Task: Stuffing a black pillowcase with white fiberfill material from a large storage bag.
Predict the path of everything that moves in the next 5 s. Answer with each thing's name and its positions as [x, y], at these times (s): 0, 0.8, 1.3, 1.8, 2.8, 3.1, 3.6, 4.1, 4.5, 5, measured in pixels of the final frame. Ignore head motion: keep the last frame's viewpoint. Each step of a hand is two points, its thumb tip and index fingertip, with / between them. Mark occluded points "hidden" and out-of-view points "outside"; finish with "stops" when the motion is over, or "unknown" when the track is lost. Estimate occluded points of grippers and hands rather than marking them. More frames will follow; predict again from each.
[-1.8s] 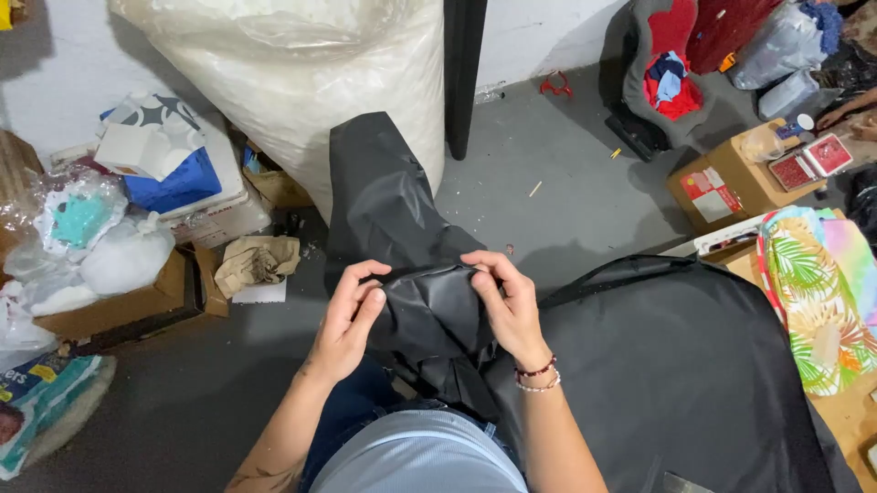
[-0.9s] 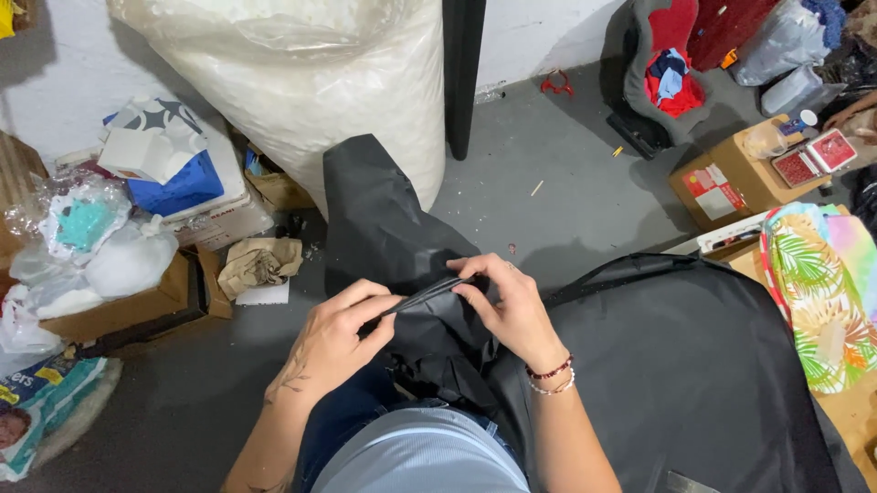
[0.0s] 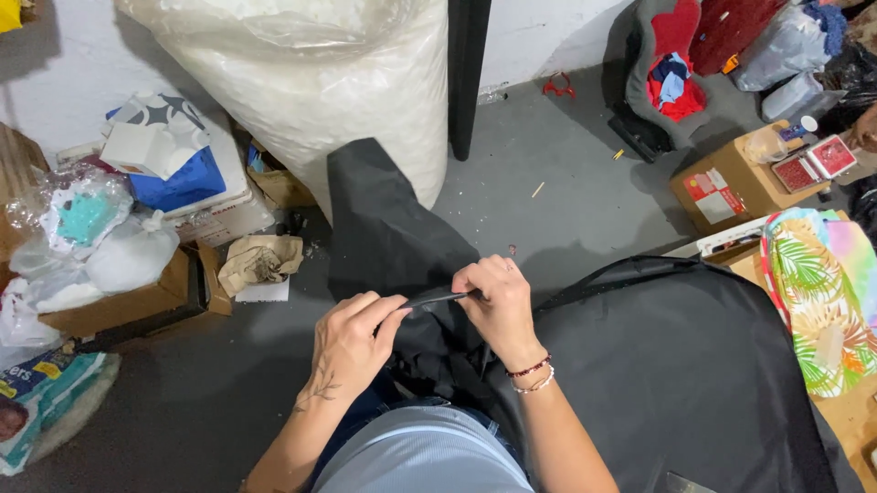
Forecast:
black pillowcase: [401, 274] [406, 267] [418, 260] [416, 261] [323, 270] [313, 290] [311, 293] [386, 283] [407, 297] [410, 286]
left hand: [401, 307]/[404, 305] [412, 295]/[417, 288] [415, 303]/[418, 304] [421, 304]/[421, 296] [198, 246]/[225, 237] [143, 282]/[142, 275] [78, 299]/[85, 307] [411, 345]/[379, 286] [402, 324]/[404, 310] [392, 293]/[362, 263]
right hand: [452, 288]/[461, 293] [447, 285]/[447, 278] [453, 288]/[445, 293] [457, 282]/[448, 291] [460, 313]/[449, 276] [466, 283]/[468, 276] [551, 279]/[542, 249] [452, 265]/[449, 253] [442, 296]/[473, 239] [477, 294]/[484, 271]

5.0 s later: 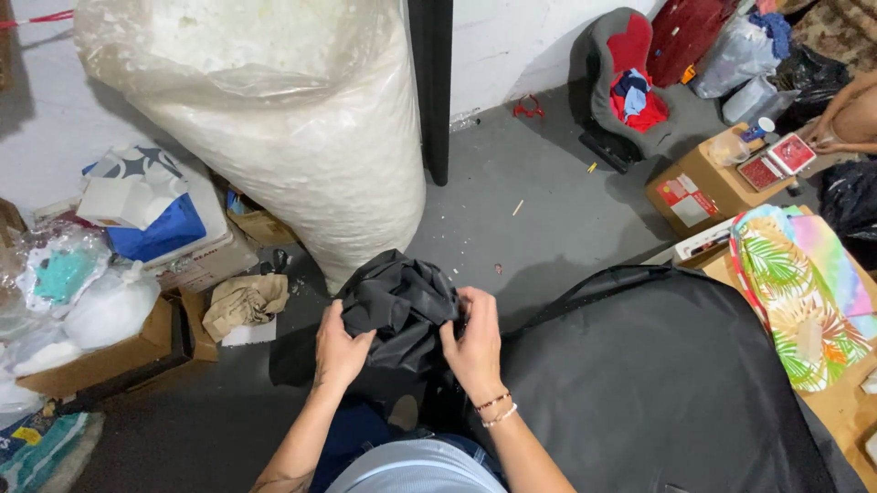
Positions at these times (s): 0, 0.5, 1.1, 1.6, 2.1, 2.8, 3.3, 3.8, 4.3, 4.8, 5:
black pillowcase: [388, 318] [395, 317] [386, 369] [376, 360] [403, 279] [380, 354] [375, 342] [377, 335] [374, 337] [349, 329] [346, 322]
left hand: [371, 326]/[341, 298] [394, 322]/[369, 352] [415, 321]/[393, 307] [401, 309]/[393, 309] [352, 295]/[350, 299] [374, 336]/[375, 318] [366, 319]/[343, 283] [312, 344]/[327, 317] [364, 317]/[364, 303] [325, 252]/[333, 254] [316, 242]/[314, 238]
right hand: [453, 320]/[457, 297] [381, 362]/[391, 337] [388, 412]/[377, 398] [363, 379]/[352, 351] [368, 345]/[369, 319] [389, 307]/[391, 318] [399, 312]/[422, 282] [441, 308]/[430, 296] [410, 314]/[405, 291] [405, 366]/[395, 344] [395, 353]/[388, 341]

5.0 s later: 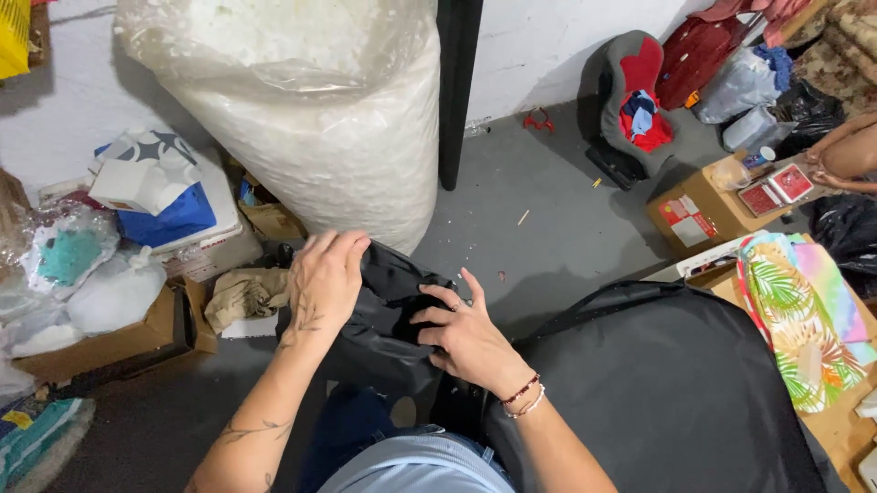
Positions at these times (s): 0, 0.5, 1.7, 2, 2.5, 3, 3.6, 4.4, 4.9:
black pillowcase: [381, 322] [370, 292] [301, 113] [309, 93] [308, 83] [269, 65] [237, 69] stops
left hand: [366, 241]/[362, 237] [363, 297]/[349, 281] [253, 89]/[263, 63] [282, 90]/[280, 56] [266, 57]/[266, 46] [223, 35]/[239, 31] [119, 18]/[108, 7] [169, 35]/[177, 35] [193, 2]/[194, 3]
right hand: [435, 355]/[430, 343] [390, 326]/[389, 314] [305, 83]/[310, 31] [299, 13]/[291, 2] [299, 10]/[295, 7] outside [179, 19]/[176, 14] [189, 22]/[186, 21] [192, 2]/[192, 4]

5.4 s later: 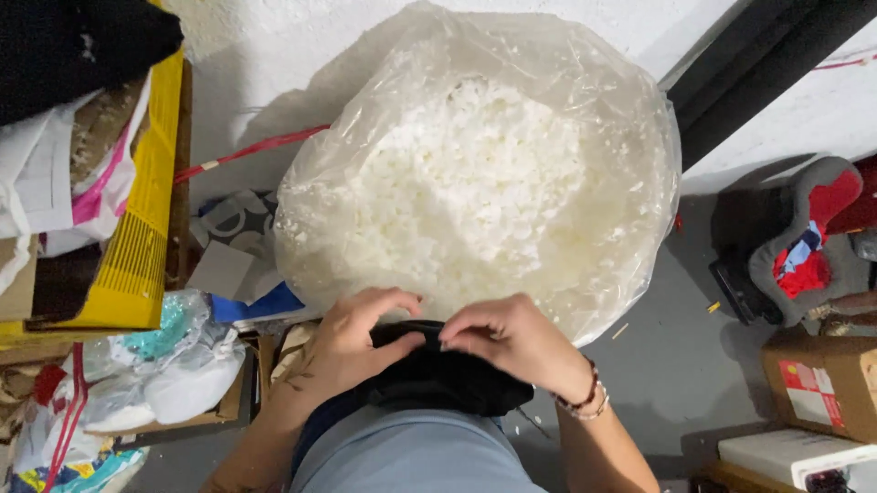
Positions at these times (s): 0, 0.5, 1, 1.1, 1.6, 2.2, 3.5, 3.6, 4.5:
black pillowcase: [436, 373] [440, 357] [448, 388] [461, 389] [500, 469] outside [495, 413] [499, 417] [485, 398]
left hand: [420, 331]/[420, 312] [410, 390]/[419, 312] [429, 440]/[475, 340] [464, 442]/[500, 372] outside outside [513, 484]/[508, 361] [517, 480]/[512, 359] [500, 451]/[510, 350]
right hand: [445, 345]/[440, 346] [443, 329]/[434, 332] [463, 364]/[456, 335] [460, 402]/[457, 397] outside/[554, 492] outside [565, 365]/[552, 357] [552, 349]/[552, 344] [515, 393]/[508, 392]

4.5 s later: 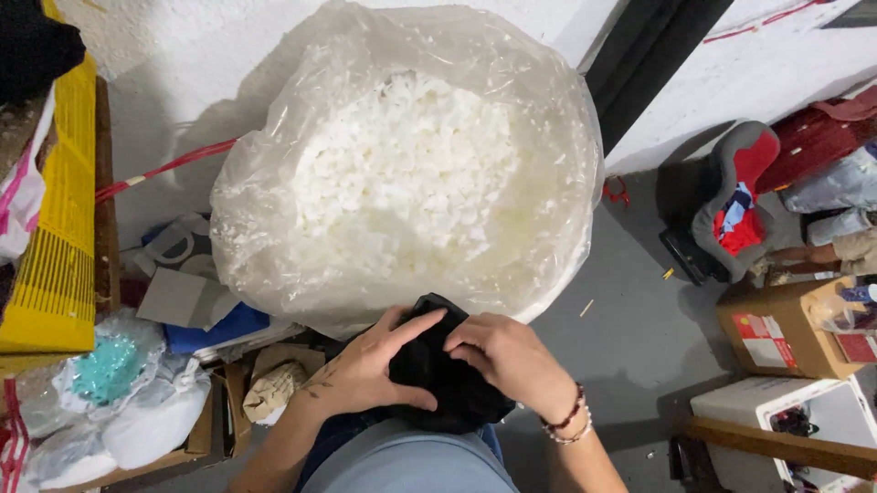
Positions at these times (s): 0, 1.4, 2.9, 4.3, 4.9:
black pillowcase: [438, 370] [439, 357] [434, 363] [434, 363] [421, 378]
handful of white fiberfill: hidden hidden [422, 178] [444, 197] [412, 344]
left hand: [439, 402]/[445, 311] [418, 390]/[418, 317] [435, 162]/[431, 175] [393, 153]/[466, 185] [410, 373]/[400, 332]
right hand: [455, 351]/[449, 351] [355, 274]/[345, 272] [444, 154]/[419, 189] [426, 186]/[423, 182] [389, 346]/[403, 345]

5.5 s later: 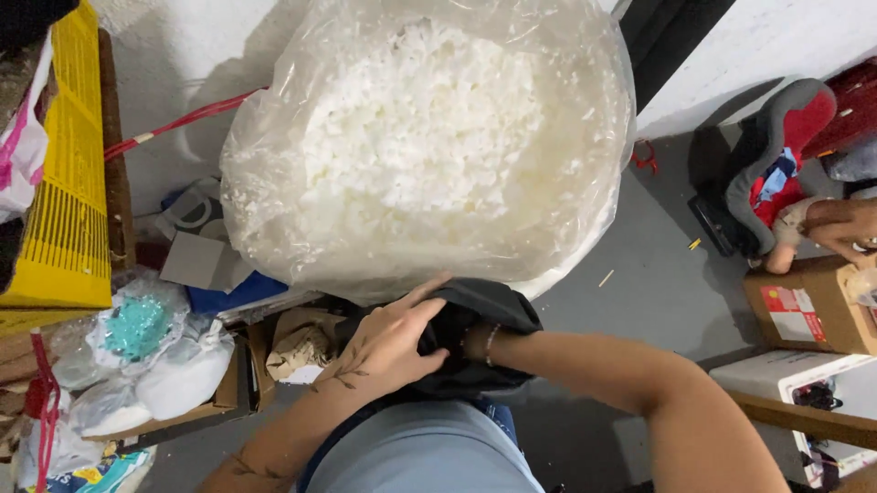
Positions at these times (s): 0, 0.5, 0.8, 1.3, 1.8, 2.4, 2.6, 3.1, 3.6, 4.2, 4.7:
handful of white fiberfill: hidden hidden hidden hidden hidden [463, 98] [492, 85] [461, 134] [459, 136] [431, 109] [447, 137]
left hand: [449, 357]/[445, 306] [438, 341]/[439, 279] [423, 214]/[418, 183] outside outside outside [535, 1]/outside [481, 126]/[472, 75] [490, 138]/[470, 79] [436, 101]/[427, 93] [435, 97]/[426, 119]
right hand: [424, 327]/[433, 324] [443, 325]/[441, 321] [449, 195]/[440, 192] [459, 109]/[457, 96] [472, 61]/[481, 31] [462, 101]/[460, 94] [479, 108]/[478, 100] [465, 132]/[460, 129] [470, 123]/[444, 126] [479, 48]/[440, 116] [492, 92]/[481, 55]

